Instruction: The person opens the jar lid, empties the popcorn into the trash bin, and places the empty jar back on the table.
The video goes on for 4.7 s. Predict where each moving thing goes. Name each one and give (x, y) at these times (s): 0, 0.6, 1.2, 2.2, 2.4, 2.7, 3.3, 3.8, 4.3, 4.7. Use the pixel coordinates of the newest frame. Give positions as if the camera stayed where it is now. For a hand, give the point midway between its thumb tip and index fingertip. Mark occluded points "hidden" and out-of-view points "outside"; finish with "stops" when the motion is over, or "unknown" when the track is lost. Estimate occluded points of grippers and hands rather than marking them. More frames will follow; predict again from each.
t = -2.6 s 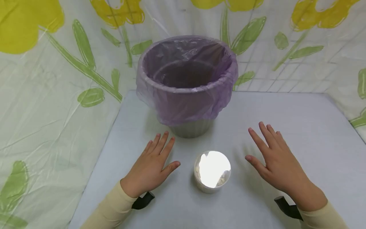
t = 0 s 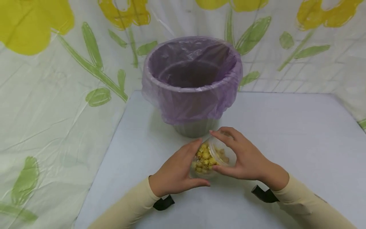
clear plastic jar: (207, 159) (211, 154) (208, 182) (208, 149) (210, 152) (209, 160) (207, 176) (214, 155) (213, 162) (213, 185)
clear round jar lid: (222, 151) (224, 147) (227, 168) (220, 138) (220, 144) (220, 152) (222, 166) (229, 149) (224, 152) (229, 170)
yellow popcorn: (205, 160) (209, 157) (206, 185) (207, 151) (209, 156) (206, 161) (205, 178) (213, 158) (211, 164) (210, 188)
left hand: (204, 162) (215, 152) (212, 174) (212, 150) (213, 153) (213, 158) (211, 167) (216, 156) (219, 161) (215, 170)
right hand: (209, 151) (213, 145) (217, 170) (208, 131) (206, 139) (205, 150) (210, 177) (221, 139) (217, 147) (221, 167)

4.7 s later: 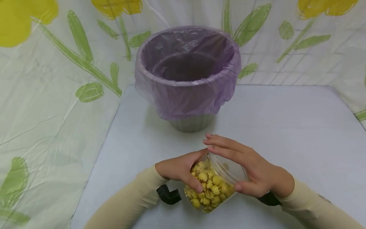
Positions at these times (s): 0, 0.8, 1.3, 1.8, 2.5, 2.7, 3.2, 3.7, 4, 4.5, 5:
clear plastic jar: (210, 183) (214, 156) (212, 179) (209, 172) (202, 163) (202, 163) (192, 156) (186, 153) (182, 153) stops
clear round jar lid: (227, 167) (227, 145) (232, 163) (245, 149) (274, 150) (275, 151) (274, 154) (269, 154) (272, 162) stops
yellow popcorn: (208, 187) (212, 159) (210, 182) (208, 176) (200, 168) (199, 167) (190, 161) (185, 159) (181, 159) stops
left hand: (213, 167) (216, 158) (214, 169) (207, 164) (196, 155) (196, 155) (186, 150) (180, 147) (176, 147) (174, 142) (175, 145)
right hand: (218, 165) (214, 141) (218, 163) (231, 143) (261, 144) (263, 147) (259, 153) (258, 155) (258, 149) (253, 115) (243, 85)

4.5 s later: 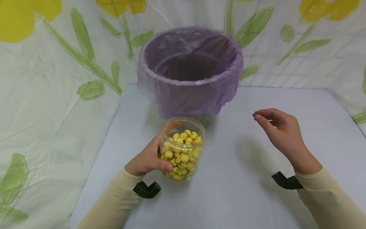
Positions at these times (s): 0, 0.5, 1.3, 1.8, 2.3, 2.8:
clear plastic jar: (182, 149) (183, 151) (184, 152) (176, 150) (154, 127) (133, 90)
yellow popcorn: (181, 154) (182, 156) (183, 157) (175, 155) (155, 132) (137, 97)
left hand: (176, 142) (177, 145) (177, 146) (169, 145) (149, 125) (126, 82)
right hand: (254, 117) (245, 86) (231, 68) stops

